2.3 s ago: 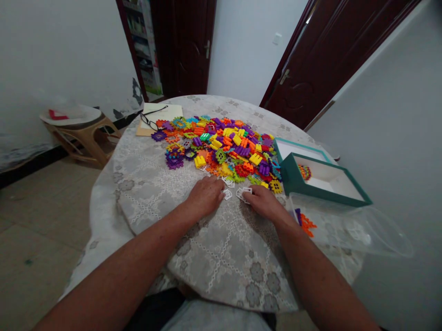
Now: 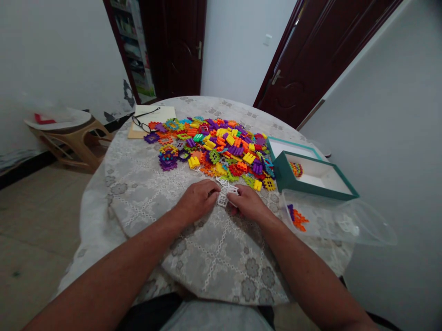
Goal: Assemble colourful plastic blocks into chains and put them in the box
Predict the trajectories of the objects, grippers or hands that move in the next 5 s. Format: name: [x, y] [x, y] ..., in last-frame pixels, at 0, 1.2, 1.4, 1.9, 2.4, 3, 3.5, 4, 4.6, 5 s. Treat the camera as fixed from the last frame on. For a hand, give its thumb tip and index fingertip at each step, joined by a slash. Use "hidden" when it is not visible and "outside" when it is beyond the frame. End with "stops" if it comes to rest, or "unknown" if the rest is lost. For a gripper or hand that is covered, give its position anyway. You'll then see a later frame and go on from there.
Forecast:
bunch of white lattice pieces: [227, 192] [226, 192] [242, 190] [374, 200] [348, 224] stops
stack of red gear pieces: [236, 169] [236, 169] [236, 169] [236, 169] [236, 169] [236, 169] [236, 169] [228, 171] [216, 179] [223, 179]
left hand: [217, 194]/[220, 194] [221, 202]/[226, 183] [222, 195]/[223, 182] [220, 191]/[219, 184] [222, 189]/[217, 184] [218, 188]/[218, 182] [210, 185]/[213, 176] [211, 186]/[213, 178] [209, 185]/[212, 170] [212, 181]/[217, 169]
right hand: [229, 197]/[229, 200] [226, 199]/[226, 205] [238, 192]/[241, 198] [369, 198]/[367, 203] [380, 213]/[372, 208] [262, 204]/[254, 191] [230, 185]/[226, 176] [232, 181]/[229, 174] [236, 179]/[236, 172] [242, 173]/[242, 167]

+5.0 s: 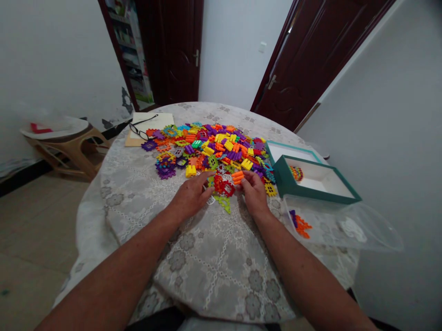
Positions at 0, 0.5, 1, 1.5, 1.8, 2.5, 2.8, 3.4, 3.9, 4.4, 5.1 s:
orange ridged block: [238, 177] [225, 187] [220, 189] [215, 194] [213, 195] [240, 185] [281, 150] stops
yellow ridged block: [259, 190] [259, 190] [250, 188] [241, 187] [240, 185] [246, 166] stops
purple ridged block: hidden hidden hidden hidden hidden hidden [251, 179] [251, 179] [248, 183] [236, 189] [278, 155]
left hand: [211, 188]/[217, 175] [220, 189]/[221, 178] [219, 193]/[216, 190] [213, 197]/[214, 193] [211, 199]/[211, 194] [210, 202]/[214, 193] [209, 208]/[215, 201] [213, 209]/[214, 201] [211, 206]/[211, 203] [207, 206]/[210, 202] [209, 203]/[210, 202]
right hand: [242, 179]/[242, 173] [231, 191]/[226, 186] [258, 191]/[254, 187] [244, 190]/[240, 187] [243, 188]/[240, 184] [241, 186]/[237, 180] [283, 148]/[280, 143] [263, 168]/[260, 167] [248, 186]/[246, 181] [235, 194]/[228, 188] [278, 162]/[271, 156]

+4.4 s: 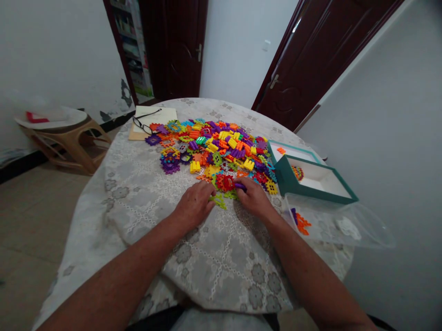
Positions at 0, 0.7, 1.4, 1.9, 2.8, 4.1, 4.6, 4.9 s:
purple ridged block: [240, 186] [281, 154] hidden hidden hidden hidden hidden hidden
stack of red gear pieces: [224, 183] [224, 183] [222, 184] [222, 187] [221, 184] [226, 185] [219, 192] [220, 193]
left hand: [210, 201]/[214, 198] [213, 198]/[213, 198] [200, 192]/[201, 193] [202, 192]/[201, 192] [202, 193]/[206, 188] [207, 196]/[210, 188] [210, 197]/[216, 185] [209, 202]/[219, 191]
right hand: [238, 190]/[232, 185] [281, 160]/[274, 155] [228, 191]/[224, 175] [221, 199]/[219, 183] [232, 187]/[235, 172] [233, 188]/[228, 179] [228, 193]/[221, 186] [227, 195]/[219, 188]

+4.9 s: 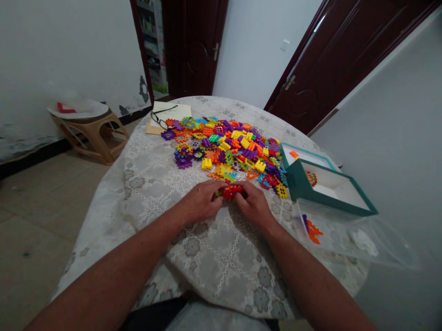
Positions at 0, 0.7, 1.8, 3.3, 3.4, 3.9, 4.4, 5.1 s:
stack of red gear pieces: [231, 191] [224, 187] [223, 190] [222, 195] [222, 196] [222, 195] stops
left hand: [219, 199]/[229, 189] [219, 190]/[222, 193] [217, 191]/[223, 188] [216, 196]/[222, 190] [216, 196]/[223, 192] [218, 194]/[223, 195] [219, 193]/[228, 185] [218, 193]/[226, 185]
right hand: [238, 194]/[230, 186] [229, 193]/[223, 188] [235, 189]/[236, 181] [240, 188]/[243, 185] [237, 192]/[241, 189] [239, 188]/[241, 189] [231, 194]/[227, 189] [236, 185]/[235, 174]

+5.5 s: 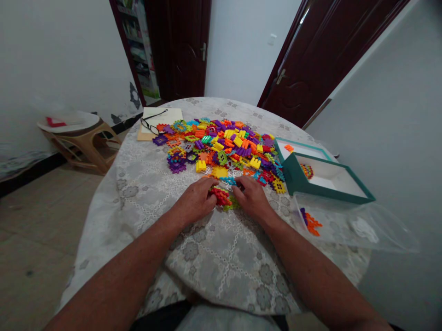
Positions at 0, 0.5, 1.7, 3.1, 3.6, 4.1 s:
stack of red gear pieces: [221, 197] [221, 195] [223, 193] [303, 165] [324, 174] [315, 174]
left hand: [212, 195]/[220, 184] [212, 193]/[220, 183] [216, 194]/[225, 186] [219, 190]/[220, 178] [210, 184]/[210, 176] [207, 190]/[207, 181]
right hand: [234, 187]/[232, 185] [229, 198]/[225, 194] [227, 198]/[221, 185] [302, 166]/[300, 163] [314, 165]/[317, 166] [323, 166]/[320, 165]

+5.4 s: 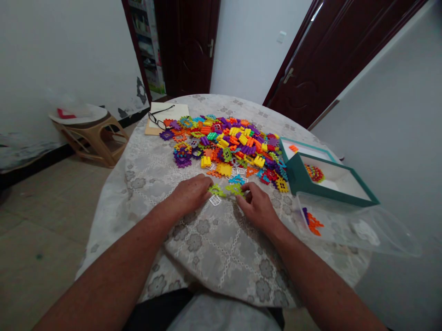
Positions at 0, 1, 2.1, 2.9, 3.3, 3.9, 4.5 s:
lime green triangular piece: [235, 189] [222, 189] [229, 195] [310, 211] stops
lime green triangular piece: [216, 190] [218, 187] [227, 195] [307, 211] stops
light blue triangular piece: [237, 180] [236, 180] [230, 193] [306, 208] [305, 203] stops
flat yellow toothed piece: [224, 169] [224, 169] [224, 169] [224, 169] [224, 169] [224, 169] [238, 187]
flat orange toothed piece: [213, 174] [213, 174] [213, 174] [213, 174] [213, 174] [218, 174] [229, 183]
left hand: [210, 194]/[212, 190] [212, 191]/[220, 187] [225, 196]/[230, 186] [213, 183]/[216, 176] [211, 179]/[212, 170] [224, 178]/[223, 166] [227, 186]/[227, 182]
right hand: [238, 198]/[240, 192] [240, 188]/[238, 179] [231, 201]/[225, 190] [318, 214]/[309, 204] [280, 222]/[270, 214] [262, 227]/[256, 228] [239, 196]/[240, 185]

